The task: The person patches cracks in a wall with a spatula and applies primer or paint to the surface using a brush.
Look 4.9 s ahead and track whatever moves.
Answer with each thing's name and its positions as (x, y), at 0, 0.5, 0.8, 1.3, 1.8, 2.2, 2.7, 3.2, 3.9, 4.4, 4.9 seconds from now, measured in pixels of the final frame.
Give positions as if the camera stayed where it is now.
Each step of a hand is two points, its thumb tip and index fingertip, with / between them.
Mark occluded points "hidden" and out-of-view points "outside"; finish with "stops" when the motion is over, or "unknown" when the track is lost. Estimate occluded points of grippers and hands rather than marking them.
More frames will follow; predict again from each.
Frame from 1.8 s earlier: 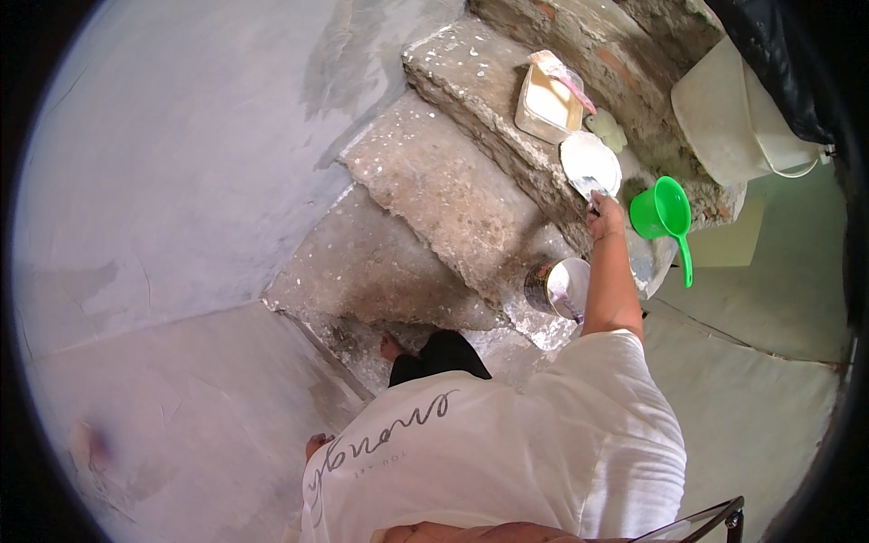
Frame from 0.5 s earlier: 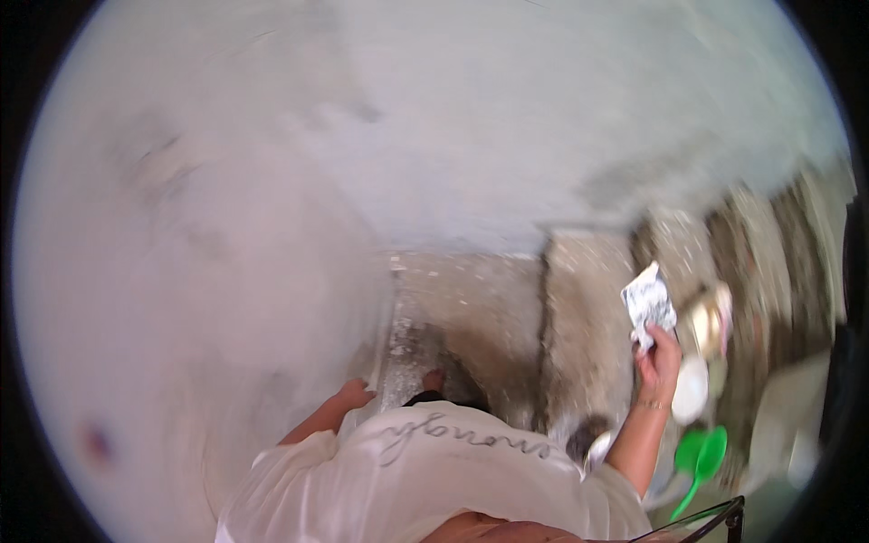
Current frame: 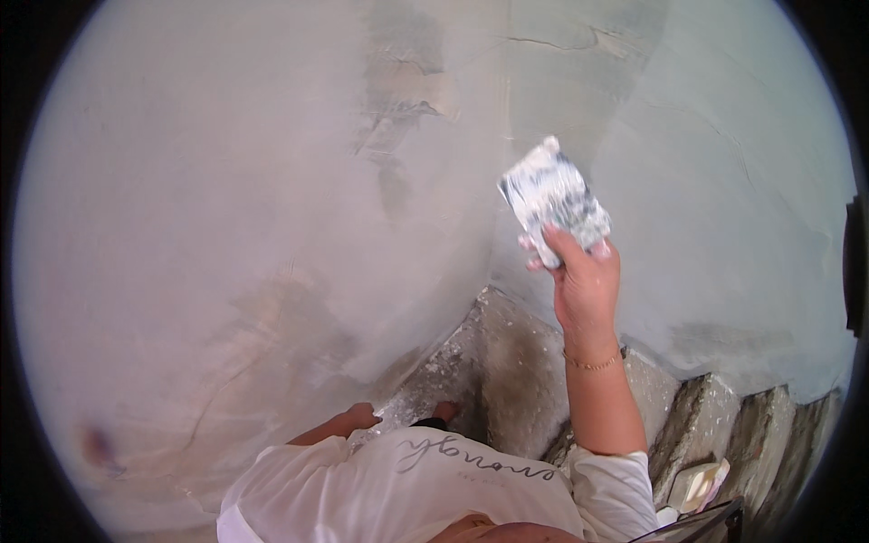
flat metal putty scraper: (554, 201) (423, 128) (481, 109) (408, 130) (478, 81) (457, 143) (428, 105) (421, 118) (432, 140) (437, 126) (410, 127)
right hand: (552, 230)/(553, 208) (442, 150)/(425, 109) (477, 146)/(472, 107) (439, 153)/(410, 119) (458, 119)/(466, 90) (484, 164)/(459, 124) (452, 121)/(427, 91) (435, 144)/(424, 101) (440, 155)/(448, 156) (436, 146)/(432, 150) (452, 144)/(423, 114)

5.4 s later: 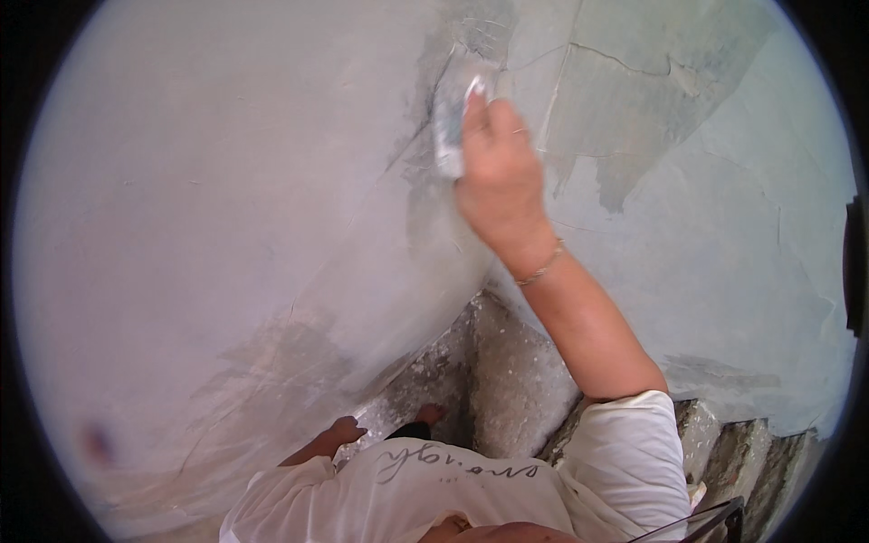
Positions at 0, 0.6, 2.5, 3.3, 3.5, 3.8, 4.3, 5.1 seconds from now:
flat metal putty scraper: (462, 115) (574, 56) (555, 132) (514, 119) (557, 66) (473, 101) (526, 71) (568, 105)
right hand: (486, 153)/(473, 103) (567, 71)/(544, 27) (540, 158)/(540, 153) (512, 154)/(511, 139) (527, 117)/(536, 73) (484, 155)/(480, 104) (524, 98)/(531, 95) (548, 146)/(552, 105)

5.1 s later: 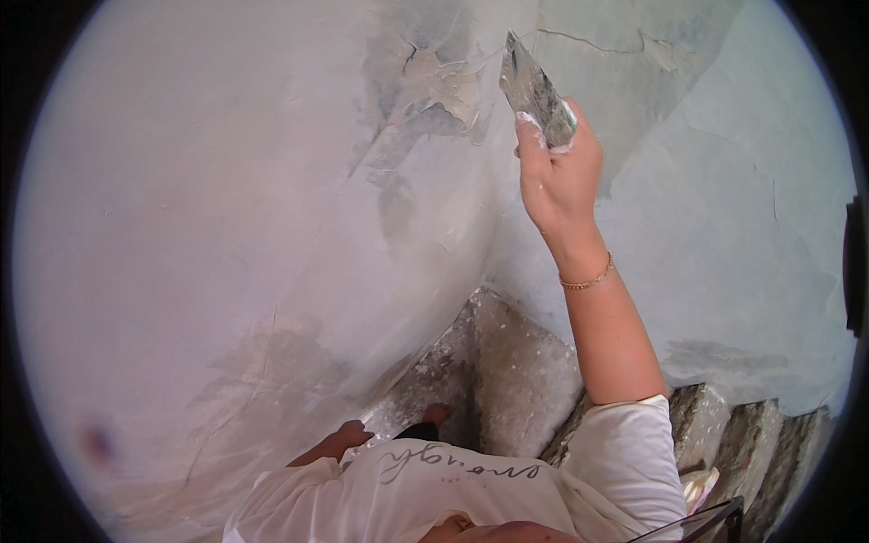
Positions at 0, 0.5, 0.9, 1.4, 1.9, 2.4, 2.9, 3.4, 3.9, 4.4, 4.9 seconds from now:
flat metal putty scraper: (535, 92) (373, 187) (541, 103) (540, 66) (343, 92) (525, 65) (496, 161) (403, 136) (507, 75) (471, 170) (368, 173)
right hand: (518, 136)/(518, 95) (401, 223)/(395, 168) (529, 130)/(524, 140) (516, 102)/(513, 121) (351, 169)/(363, 125) (513, 97)/(514, 88) (484, 186)/(479, 180) (376, 176)/(372, 180) (491, 109)/(509, 74) (466, 208)/(467, 154) (403, 216)/(384, 156)

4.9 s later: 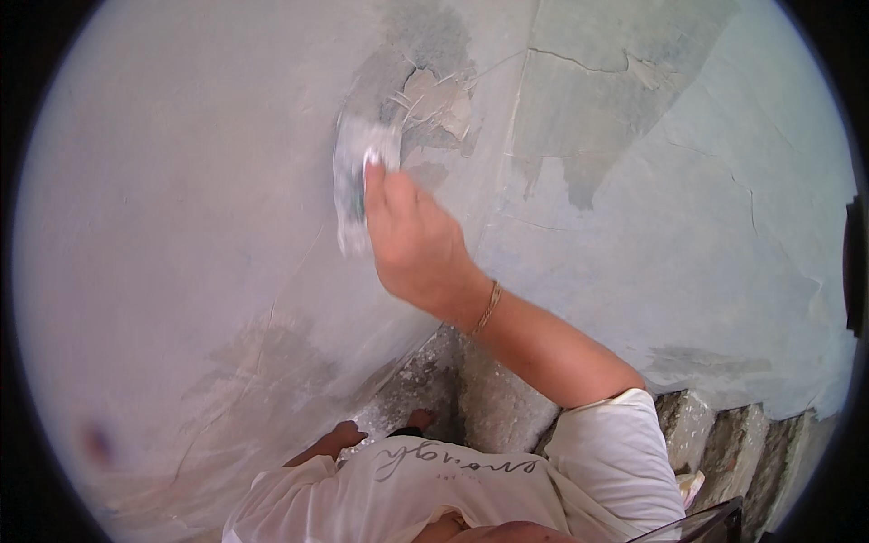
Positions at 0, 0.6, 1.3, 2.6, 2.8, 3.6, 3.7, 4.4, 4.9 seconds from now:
flat metal putty scraper: (364, 179) (484, 151) (410, 164) (421, 202) (402, 137) (464, 60) (523, 55) (525, 137) (462, 155)
right hand: (394, 220)/(379, 164) (462, 175)/(467, 176) (431, 183)/(425, 138) (455, 196)/(463, 183) (426, 127)/(440, 125) (473, 81)/(475, 88) (524, 74)/(522, 84) (528, 144)/(524, 149) (456, 171)/(462, 175)

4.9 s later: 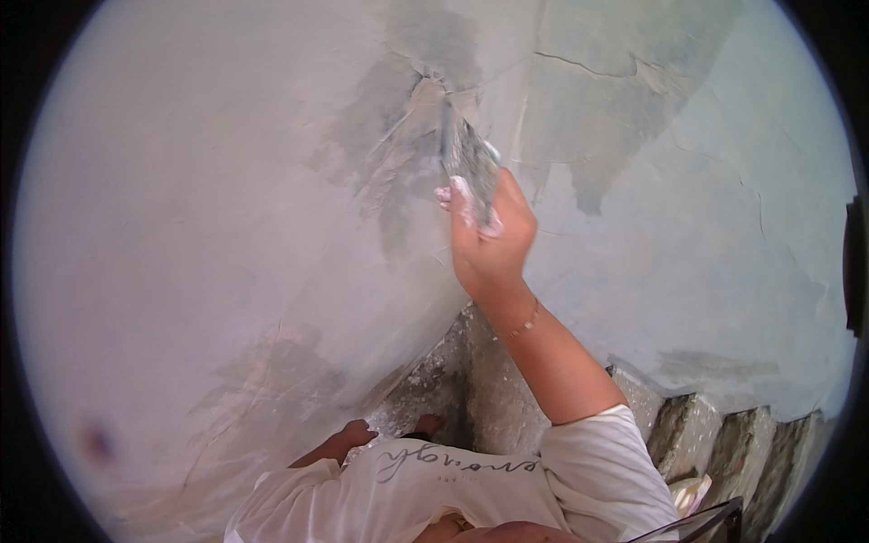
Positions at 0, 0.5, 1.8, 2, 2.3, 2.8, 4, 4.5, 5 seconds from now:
flat metal putty scraper: (471, 166) (440, 135) (430, 95) (452, 90) (565, 95) (359, 275) (442, 181) (429, 215) (526, 70)
right hand: (465, 182)/(471, 186) (465, 157)/(456, 124) (433, 97)/(443, 97) (452, 99)/(464, 101) (559, 103)/(561, 113) (404, 281)/(394, 240) (450, 200)/(452, 199) (421, 219)/(429, 199) (511, 90)/(517, 87)

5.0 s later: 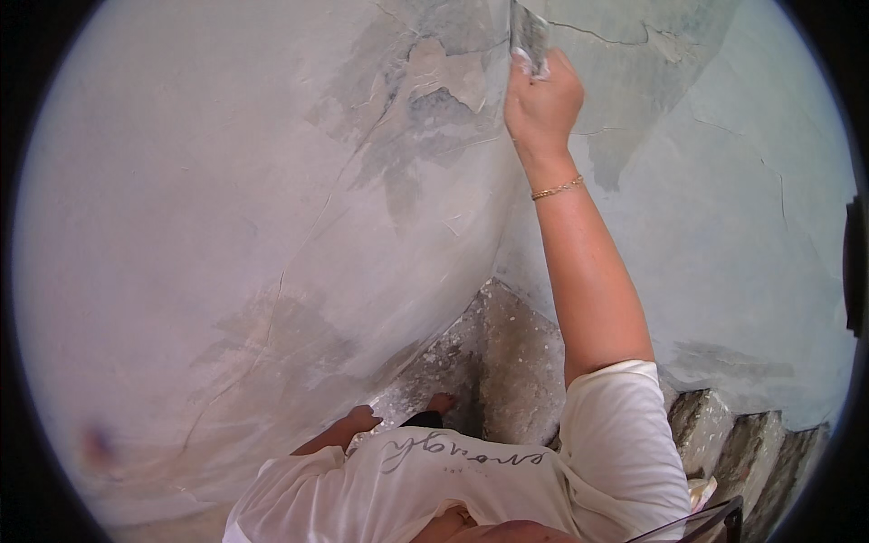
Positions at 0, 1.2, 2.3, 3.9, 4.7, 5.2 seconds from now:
flat metal putty scraper: (530, 37) (573, 344) (599, 506) (769, 188) (663, 57) (648, 75)
left hand: (383, 422)/(371, 416) (435, 382)/(425, 361) (680, 93)/(642, 37) (702, 235)/(697, 152) (675, 266)/(673, 189) (680, 261)/(687, 195)
right hand: (515, 56)/(522, 54) (572, 350)/(573, 348) (596, 510)/(596, 508) (776, 228)/(781, 183) (682, 97)/(675, 75) (669, 109)/(654, 76)

